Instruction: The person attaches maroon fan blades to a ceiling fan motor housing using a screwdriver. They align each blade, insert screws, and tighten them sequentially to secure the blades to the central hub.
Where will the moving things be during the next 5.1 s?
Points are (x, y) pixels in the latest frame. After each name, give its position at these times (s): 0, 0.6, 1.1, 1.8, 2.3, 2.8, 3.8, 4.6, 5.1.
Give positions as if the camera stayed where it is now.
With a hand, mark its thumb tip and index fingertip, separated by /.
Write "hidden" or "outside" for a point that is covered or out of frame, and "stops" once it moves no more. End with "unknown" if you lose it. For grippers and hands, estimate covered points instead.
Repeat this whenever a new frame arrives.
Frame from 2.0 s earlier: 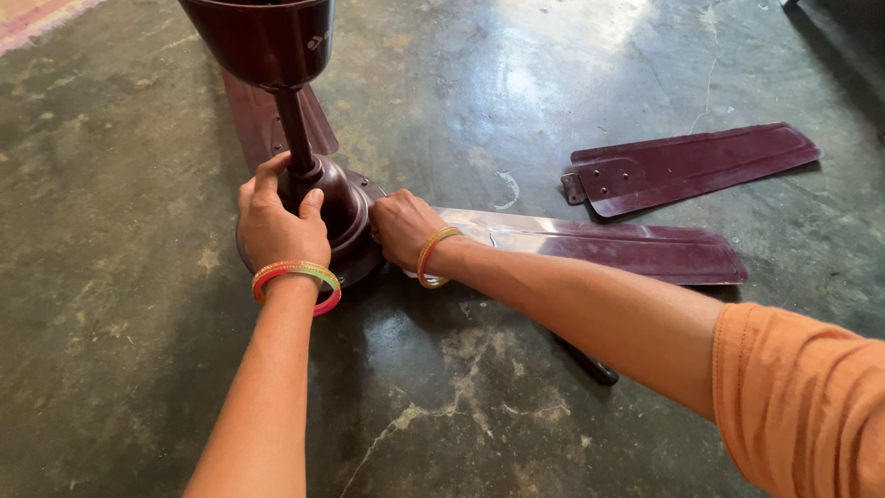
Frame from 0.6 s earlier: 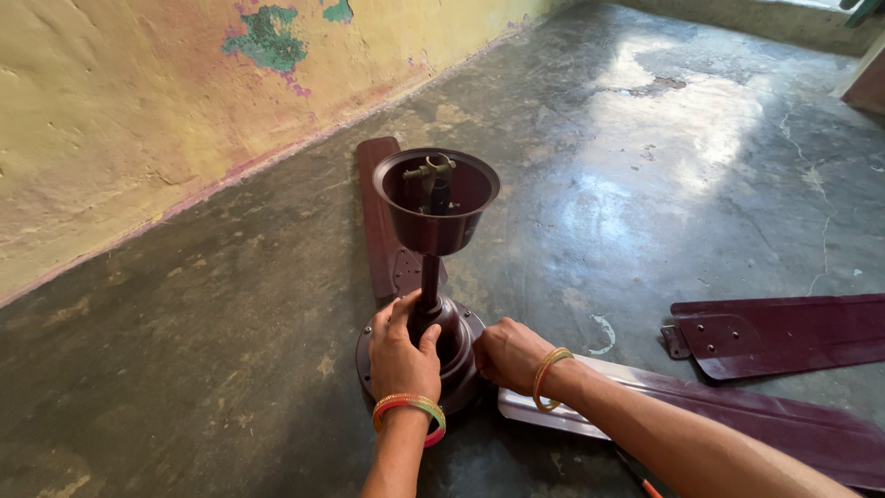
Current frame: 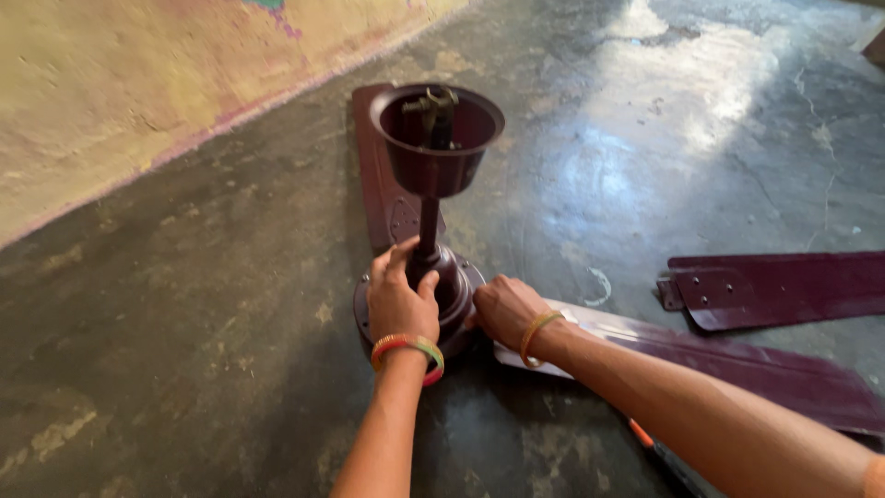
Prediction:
maroon fan blade: (691, 365) (691, 365) (691, 365) (691, 365) (691, 365) (691, 365) (616, 344) (641, 344) (647, 348)
left hand: (433, 276)/(416, 243) (439, 278)/(421, 245) (439, 284)/(423, 248) (501, 369)/(501, 377) (510, 360)/(523, 367) (499, 354)/(507, 353) (433, 340)/(439, 352) (435, 341)/(443, 350) (485, 340)/(446, 349)
right hand: (470, 322)/(496, 318) (474, 325)/(482, 322) (486, 324)/(498, 321) (481, 324)/(490, 319) (486, 324)/(494, 322) (486, 316)/(484, 315) (533, 306)/(538, 304) stops

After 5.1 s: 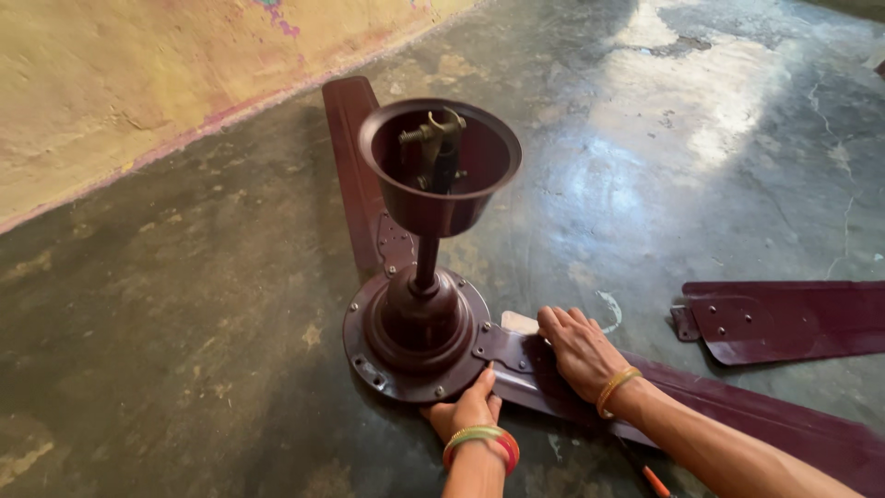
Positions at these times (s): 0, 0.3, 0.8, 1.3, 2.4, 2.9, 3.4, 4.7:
maroon fan blade: (684, 404) (677, 390) (672, 385) (675, 382) (715, 411) (716, 404) stops
left hand: (493, 373)/(450, 379) (498, 374)/(441, 378) (499, 375)/(439, 378) (498, 373)/(438, 379) (469, 361)/(471, 370) stops
right hand: (552, 340)/(551, 334) (548, 339)/(553, 336) (547, 332)/(553, 331) (541, 326)/(549, 324) (497, 359)/(495, 353) (498, 358)/(491, 349) (499, 357)/(490, 349) (494, 352)/(495, 347)

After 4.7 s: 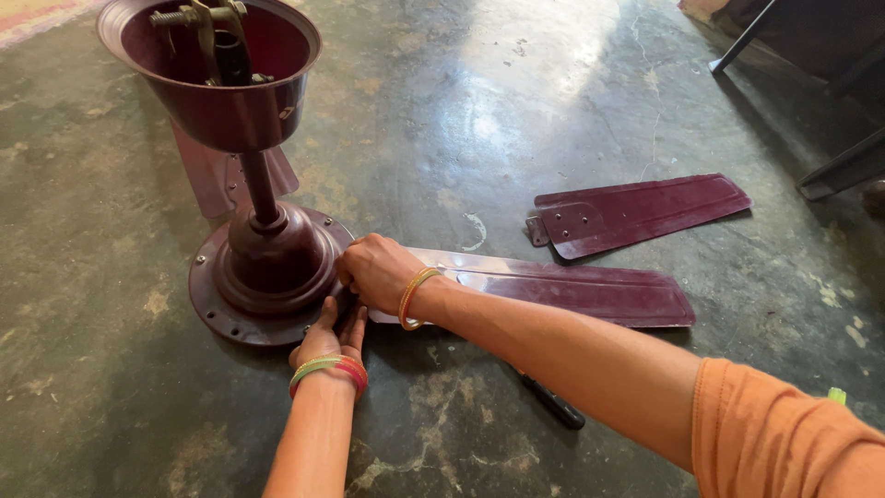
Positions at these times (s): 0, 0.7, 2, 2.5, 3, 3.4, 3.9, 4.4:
maroon ceiling fan motor assembly: (272, 249) (271, 249) (277, 252) (265, 243) (265, 243) (261, 235) (260, 240) (260, 244)
black and orange screwdriver: (539, 391) (539, 391) (539, 391) (539, 391) (449, 311) (380, 250) (329, 244) (314, 240)
left hand: (330, 304)/(334, 309) (330, 301)/(337, 306) (333, 302)/(341, 305) (325, 304)/(342, 313) (334, 293)/(341, 299) (277, 253)/(216, 235) (278, 251)/(216, 204) (283, 259)/(220, 208)
right hand: (356, 287)/(356, 283) (354, 285)/(352, 282) (343, 284)/(369, 281) (416, 286)/(415, 270) (492, 355)/(505, 351) (414, 264)/(409, 251) (388, 250)/(362, 246) (387, 231)/(344, 250)

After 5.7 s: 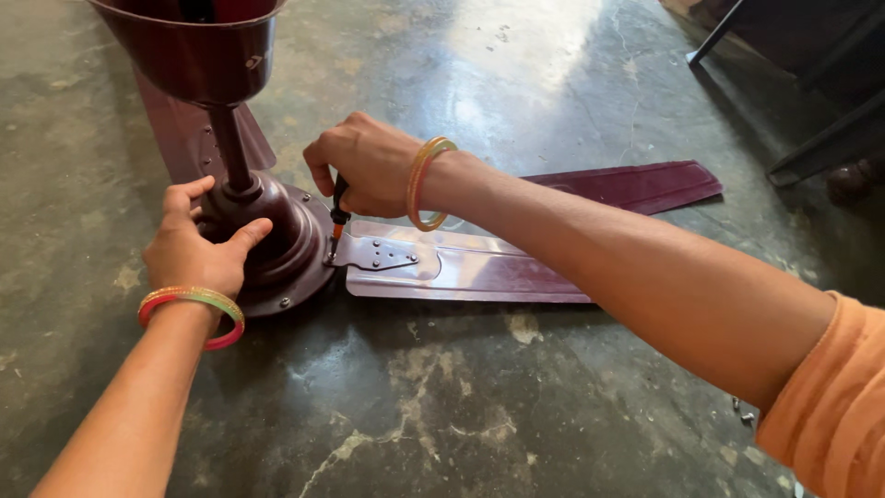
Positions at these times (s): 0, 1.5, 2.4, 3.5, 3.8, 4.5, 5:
black and orange screwdriver: (340, 210) (316, 215) (306, 213) (311, 214) (309, 212) (313, 214) (311, 222)
right hand: (348, 200)/(336, 191) (308, 189)/(325, 173) (286, 185)/(333, 158) (296, 165)/(297, 156) (331, 161)/(310, 158) (320, 169)/(314, 160) (291, 181)/(358, 175)

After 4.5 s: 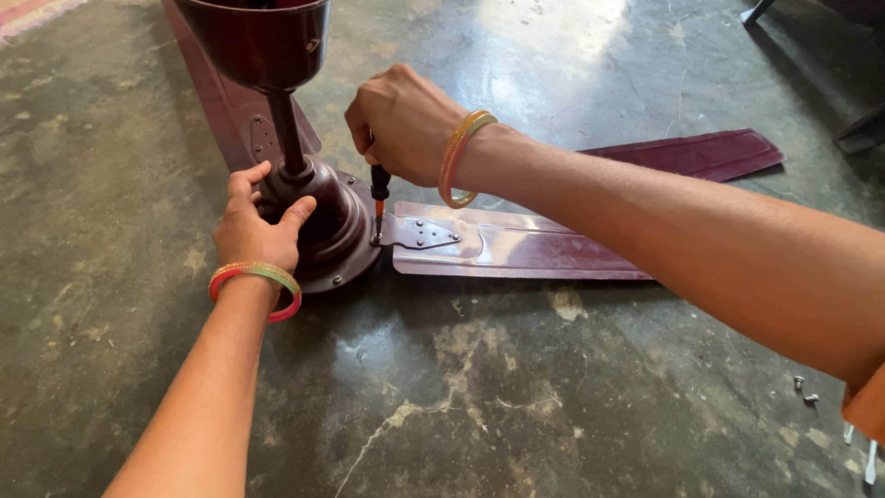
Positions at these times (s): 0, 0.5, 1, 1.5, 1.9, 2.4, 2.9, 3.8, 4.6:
maroon ceiling fan motor assembly: (304, 202) (308, 202) (305, 202) (306, 204) (308, 202) (309, 205) (307, 204) (310, 207) (300, 176)
black and orange screwdriver: (379, 185) (378, 189) (378, 188) (377, 185) (378, 190) (381, 193) (379, 188) (384, 194) (383, 166)
left hand: (312, 203)/(263, 170) (315, 204)/(266, 170) (314, 204)/(263, 170) (314, 204)/(263, 170) (314, 205)/(265, 171) (315, 204)/(265, 170) (315, 205)/(264, 173) (317, 206)/(266, 172) (276, 205)/(239, 171)
right hand: (373, 153)/(367, 144) (347, 164)/(409, 157) (370, 151)/(379, 149) (381, 153)/(363, 154) (357, 170)/(416, 150) (368, 162)/(385, 157) (389, 161)/(371, 166) (388, 166)/(385, 161) (388, 159)/(396, 154)

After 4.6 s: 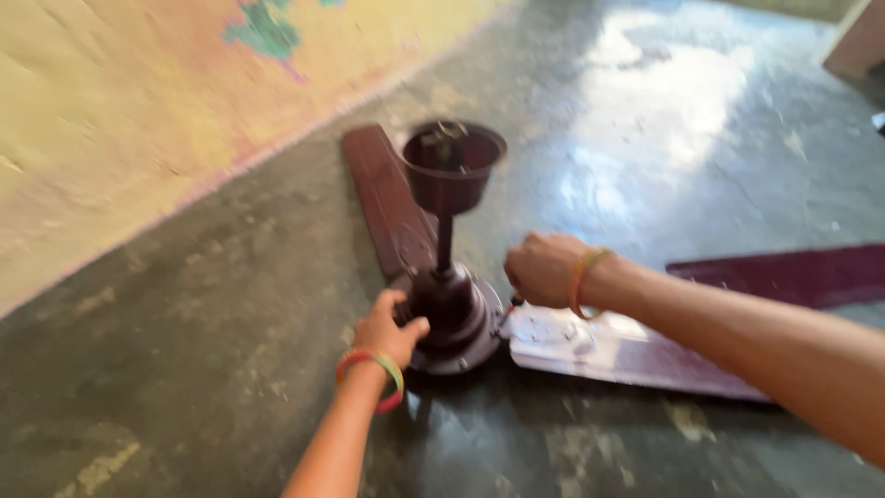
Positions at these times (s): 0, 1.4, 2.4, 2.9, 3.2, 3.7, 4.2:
maroon ceiling fan motor assembly: (445, 302) (454, 284) (445, 322) (457, 348) (439, 372) (439, 387) (423, 396)
maroon fan blade: (657, 357) hidden (690, 376) (671, 361) (672, 358) (633, 346) (585, 366)
black and orange screwdriver: (516, 300) (519, 270) hidden hidden hidden hidden (675, 267)
left hand: (426, 325)/(400, 295) (469, 278)/(454, 259) (389, 283)/(383, 282) (371, 318)/(367, 320) (345, 383)/(340, 385) (331, 415)/(328, 417) (407, 403)/(388, 407)
right hand: (521, 295)/(527, 291) (502, 286)/(520, 284) (439, 269)/(438, 253) (476, 310)/(467, 307) (476, 343)/(469, 345) (471, 349)/(451, 329) (646, 262)/(643, 281)

